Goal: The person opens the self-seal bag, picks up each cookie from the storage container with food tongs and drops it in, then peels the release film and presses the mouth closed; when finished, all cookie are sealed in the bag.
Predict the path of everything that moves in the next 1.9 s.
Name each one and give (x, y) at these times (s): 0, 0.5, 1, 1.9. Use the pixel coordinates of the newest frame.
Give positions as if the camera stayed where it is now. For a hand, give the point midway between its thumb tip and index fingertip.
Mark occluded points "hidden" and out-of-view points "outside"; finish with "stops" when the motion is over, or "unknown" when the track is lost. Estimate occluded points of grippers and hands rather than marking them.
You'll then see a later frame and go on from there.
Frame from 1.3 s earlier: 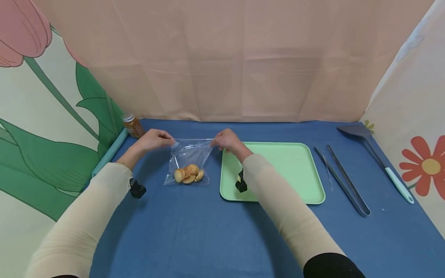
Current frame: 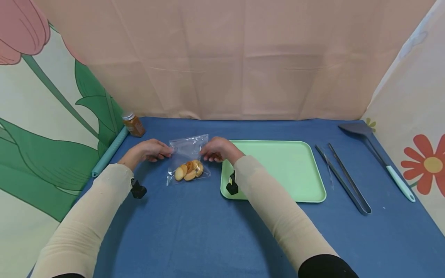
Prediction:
right hand: (197, 156) (205, 155) (205, 160) (211, 160)

